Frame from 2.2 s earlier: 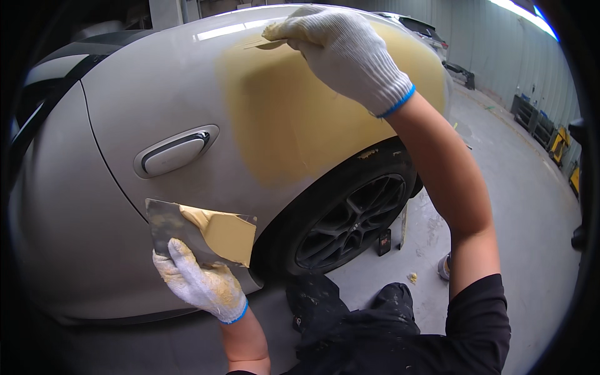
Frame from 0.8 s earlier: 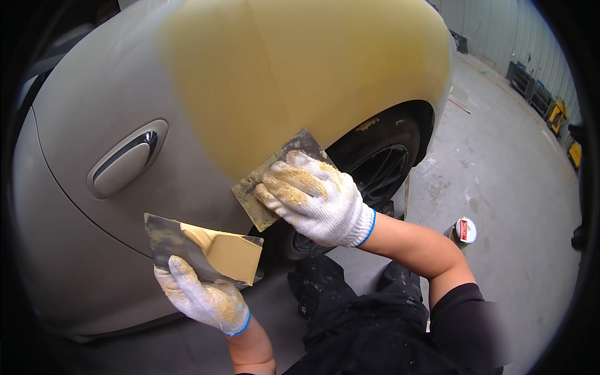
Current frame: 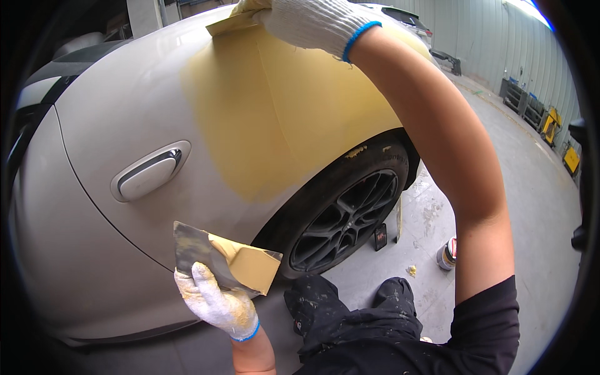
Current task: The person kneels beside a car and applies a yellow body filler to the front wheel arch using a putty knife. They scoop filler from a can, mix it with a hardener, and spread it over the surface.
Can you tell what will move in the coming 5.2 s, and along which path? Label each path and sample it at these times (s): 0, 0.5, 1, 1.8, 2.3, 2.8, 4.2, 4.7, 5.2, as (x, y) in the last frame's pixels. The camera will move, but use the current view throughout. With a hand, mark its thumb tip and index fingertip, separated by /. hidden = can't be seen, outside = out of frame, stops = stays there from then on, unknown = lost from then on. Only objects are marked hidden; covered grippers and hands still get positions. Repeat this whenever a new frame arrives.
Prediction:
wide metal scraper loaded with yellow filler: (223, 260) (223, 258) (223, 256) (263, 228) (191, 222) (215, 240) (240, 241) (233, 247) (230, 247)
thin filler-smeared metal spreader: (239, 22) (232, 98) (286, 183) (326, 218) (308, 169) (267, 24) (317, 40) (253, 34) (304, 153)
left hand: (195, 265)/(193, 248) (194, 263)/(191, 247) (191, 259)/(198, 245) (239, 231)/(234, 221) (163, 233)/(160, 221) (184, 249)/(183, 233) (203, 247)/(204, 225) (201, 252)/(200, 234) (194, 250)/(192, 231)
right hand: (254, 9)/(241, 17) (252, 93)/(238, 86) (287, 209)/(269, 190) (346, 217)/(332, 205) (337, 155)/(310, 149) (285, 21)/(275, 27) (344, 42)/(330, 36) (289, 27)/(269, 33) (308, 180)/(288, 159)

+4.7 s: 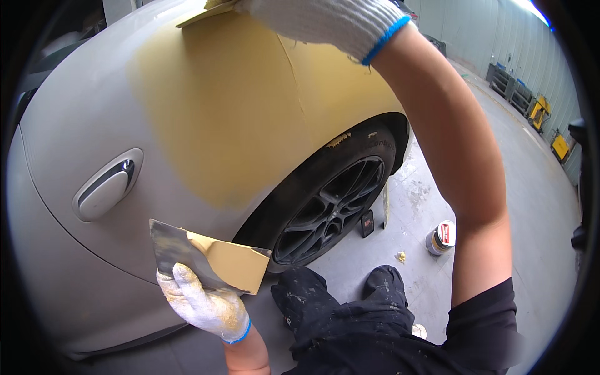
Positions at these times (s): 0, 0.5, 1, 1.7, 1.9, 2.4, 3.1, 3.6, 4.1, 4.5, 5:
wide metal scraper loaded with yellow filler: (208, 258) (205, 257) (214, 256) (261, 196) (206, 215) (240, 232) (243, 241) (299, 217) (251, 250) (234, 256) (216, 256)
thin filler-smeared metal spreader: (212, 14) (278, 149) (328, 193) (347, 216) (318, 51) outside (312, 151) (361, 184) outside (222, 5) (305, 173)
left hand: (175, 267)/(172, 245) (167, 265)/(165, 243) (184, 261)/(182, 231) (223, 210)/(214, 194) (168, 234)/(163, 209) (204, 243)/(198, 214) (207, 245)/(195, 212) (263, 226)/(258, 205) (219, 265)/(206, 237) (211, 266)/(186, 250) (200, 265)/(169, 252)
right hand: (254, 2)/(231, 11) (284, 180)/(259, 158) (330, 205)/(315, 194) (363, 229)/(331, 226) (350, 59)/(329, 42) outside (310, 178)/(296, 163) (360, 202)/(352, 176) outside outside/(236, 7) (300, 198)/(286, 184)

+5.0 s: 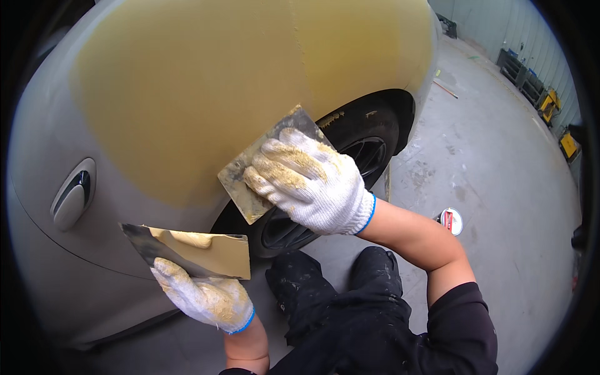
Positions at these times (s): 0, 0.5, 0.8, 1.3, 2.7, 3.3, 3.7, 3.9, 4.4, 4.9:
wide metal scraper loaded with yellow filler: (189, 251) (230, 197) (165, 215) (207, 228) (244, 243) (231, 259) (206, 266) (203, 254) (255, 197) (211, 230)
thin filler-smeared metal spreader: (276, 164) (317, 181) (288, 28) outside (373, 24) outside (278, 158) (306, 180) (345, 160) outside
left hand: (172, 261)/(145, 247) (196, 213)/(190, 192) (129, 232)/(126, 205) (171, 237)/(169, 204) (213, 248)/(224, 219) (195, 259)/(201, 236) (175, 271)/(169, 246) (175, 265)/(175, 233) (226, 208)/(219, 186) (181, 233)/(154, 216)
right hand: (271, 192)/(252, 177) (336, 215)/(294, 206) (331, 23)/(298, 11) outside (388, 51)/(370, 27) outside (280, 183)/(258, 168) (310, 193)/(292, 181) (361, 175)/(336, 161) outside

